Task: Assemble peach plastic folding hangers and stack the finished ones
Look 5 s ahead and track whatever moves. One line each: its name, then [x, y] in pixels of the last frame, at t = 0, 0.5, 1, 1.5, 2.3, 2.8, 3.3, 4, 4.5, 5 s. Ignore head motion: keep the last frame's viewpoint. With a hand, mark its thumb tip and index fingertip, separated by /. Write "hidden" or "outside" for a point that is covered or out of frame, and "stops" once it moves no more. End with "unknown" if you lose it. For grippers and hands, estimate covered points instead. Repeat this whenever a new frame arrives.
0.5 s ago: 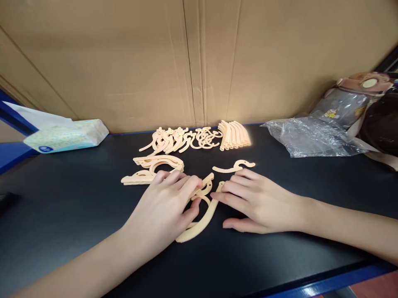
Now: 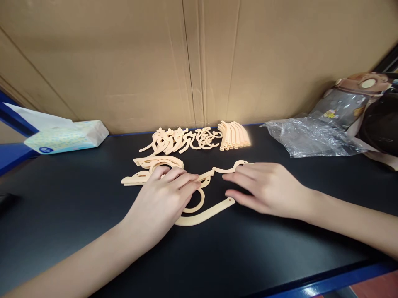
peach folding hanger: [194, 203] [194, 200] [194, 200] [196, 200] [201, 196] [202, 194] [203, 195] [203, 197] stops
peach notched hanger extension: [233, 169] [244, 178] [235, 171] [238, 171] [235, 170] [240, 179] [242, 181] [241, 187] [239, 191] [237, 192]
left hand: [195, 186]/[200, 186] [190, 186]/[198, 186] [187, 185]/[198, 188] [205, 194]/[209, 185] [210, 206]/[206, 211] [210, 203]/[204, 211] [210, 205]/[213, 207] [210, 208]/[215, 203] [212, 207]/[210, 210] [212, 208]/[212, 210]
right hand: [229, 194]/[226, 182] [239, 173]/[250, 177] [244, 170]/[238, 176] [235, 172]/[234, 170] [238, 171]/[237, 175] [234, 182]/[234, 191] [231, 186]/[233, 196] [231, 201]/[241, 203] [229, 198]/[242, 202] [231, 201]/[240, 198]

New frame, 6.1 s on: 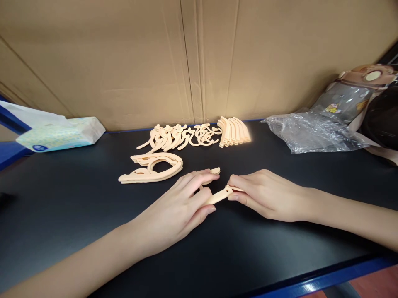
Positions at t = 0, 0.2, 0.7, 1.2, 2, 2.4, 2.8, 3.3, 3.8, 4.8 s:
peach folding hanger: [203, 195] [203, 196] [203, 196] [204, 196] [205, 195] [205, 194] [206, 194] [206, 196] [207, 198] [200, 208]
peach notched hanger extension: [239, 190] [238, 191] [240, 192] [241, 192] [243, 192] [244, 191] [244, 192] [245, 194] [246, 196] [221, 214]
left hand: [212, 207]/[209, 209] [211, 206]/[210, 208] [211, 207]/[209, 208] [213, 206]/[213, 207] [211, 206]/[212, 210] [211, 204]/[213, 209] [212, 206]/[213, 208] [212, 206]/[211, 209] [210, 199]/[212, 205] [201, 191]/[205, 184]
right hand: [229, 195]/[241, 200] [231, 195]/[240, 199] [230, 196]/[239, 195] [230, 198]/[238, 196] [232, 198]/[236, 195] [233, 197]/[236, 194] [233, 198]/[237, 198] [234, 199]/[241, 203] [242, 203]/[237, 201] [239, 246]/[231, 239]

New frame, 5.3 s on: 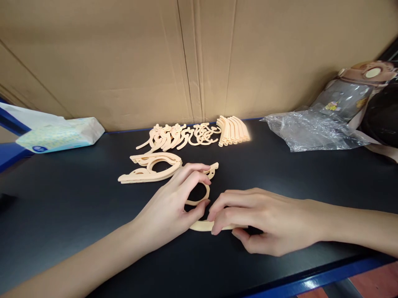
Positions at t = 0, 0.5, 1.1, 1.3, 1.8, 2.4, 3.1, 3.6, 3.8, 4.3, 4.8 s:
peach folding hanger: [200, 205] [200, 201] [203, 201] [210, 201] [226, 206] [221, 197] [213, 180] [213, 181] [211, 185] [209, 189] [151, 159]
peach notched hanger extension: [219, 218] [215, 206] [219, 200] [220, 198] [231, 191] hidden hidden hidden hidden hidden hidden
left hand: [205, 197]/[209, 190] [207, 200]/[208, 192] [200, 195]/[211, 193] [192, 189]/[209, 190] [199, 198]/[213, 185] [213, 219]/[216, 174] [204, 200]/[207, 163] [202, 199]/[208, 164] [201, 199]/[210, 166] [205, 203]/[211, 168] [152, 171]/[159, 144]
right hand: [239, 229]/[216, 236] [230, 213]/[220, 215] [236, 197]/[218, 203] [237, 183]/[219, 189] [237, 176]/[227, 178] [223, 210]/[214, 184] [226, 171]/[241, 179] [227, 174]/[241, 182] [226, 184]/[239, 186] [228, 193]/[231, 197] [229, 168]/[226, 183]

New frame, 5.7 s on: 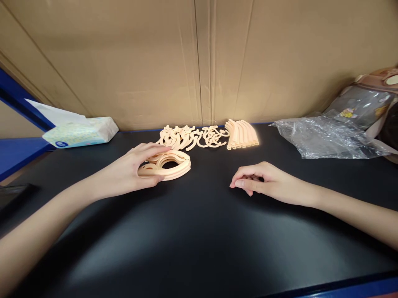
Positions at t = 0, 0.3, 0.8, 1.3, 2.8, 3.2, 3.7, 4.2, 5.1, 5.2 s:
left hand: [161, 175]/[173, 149] [163, 175]/[173, 149] [160, 177]/[170, 147] [148, 176]/[153, 144] [147, 170]/[149, 144] [153, 172]/[152, 138] [219, 211]/[229, 183] [216, 202]/[228, 177] stops
right hand: [236, 183]/[233, 191] [236, 184]/[233, 191] [236, 183]/[234, 192] [235, 185]/[233, 192] [236, 186]/[235, 193] [236, 186]/[234, 192] [249, 130]/[248, 124] [244, 126]/[249, 120] stops

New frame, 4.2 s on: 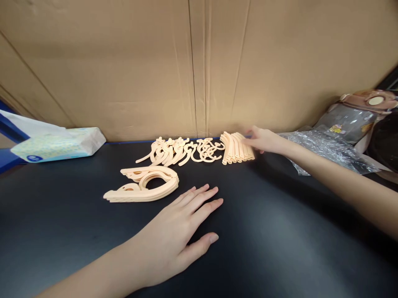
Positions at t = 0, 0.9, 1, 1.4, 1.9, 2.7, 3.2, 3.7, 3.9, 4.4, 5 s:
peach curved hanger arm: [249, 146] [249, 144] [250, 142] [234, 162] [220, 204] [223, 201] [227, 205] [227, 203] [227, 202] [227, 202] [228, 205]
peach curved hanger arm: hidden [253, 148] [253, 147] [239, 169] [221, 237] [229, 217] [228, 213] [227, 209] [227, 209] [227, 208] [228, 212]
left hand: [212, 235]/[225, 203] [209, 235]/[224, 204] [209, 236]/[224, 204] [201, 217]/[213, 185] [202, 214]/[205, 192] [204, 219]/[206, 224] [202, 221]/[213, 221] [203, 217]/[216, 206] [202, 213]/[212, 206] [202, 214]/[210, 209] [204, 221]/[214, 210]
right hand: [240, 141]/[245, 134] [242, 143]/[246, 137] [243, 141]/[246, 134] [235, 167]/[217, 147] [229, 208]/[218, 204] [223, 206]/[218, 199] [226, 221]/[215, 204] [225, 221]/[216, 202] [225, 222]/[217, 203] [225, 219]/[239, 205] [224, 224]/[240, 208]

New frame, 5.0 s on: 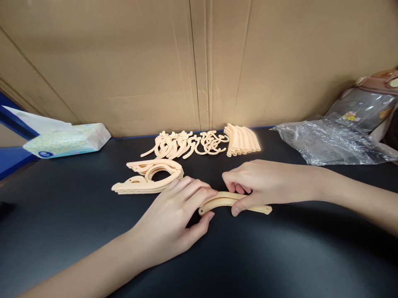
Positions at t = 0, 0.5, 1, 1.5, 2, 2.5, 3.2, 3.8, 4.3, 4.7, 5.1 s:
peach curved hanger arm: [233, 195] [233, 196] [234, 198] [233, 202] [236, 208] stops
peach curved hanger arm: [234, 203] [234, 203] [236, 206] [236, 210] [240, 216] stops
peach hanger hook: hidden hidden [216, 149] [212, 150] [210, 156] [200, 188] [202, 189] stops
peach notched hanger extension: hidden hidden hidden hidden hidden [157, 144] [157, 144] [161, 145] [161, 142] [161, 140] [196, 125]
left hand: [209, 211]/[219, 200] [208, 209]/[218, 203] [209, 212]/[217, 204] [213, 219]/[216, 208] [214, 227]/[218, 213] [209, 221]/[216, 215] [164, 135]/[159, 140] [174, 139]/[156, 142] unknown
right hand: [230, 213]/[246, 197] [228, 213]/[246, 197] [225, 196]/[232, 184] [214, 154]/[217, 154] [210, 157]/[212, 161] [215, 197]/[217, 198] [215, 199]/[215, 199] [217, 199]/[217, 198] [216, 199]/[216, 199] [216, 199]/[216, 197] [228, 148]/[222, 136]

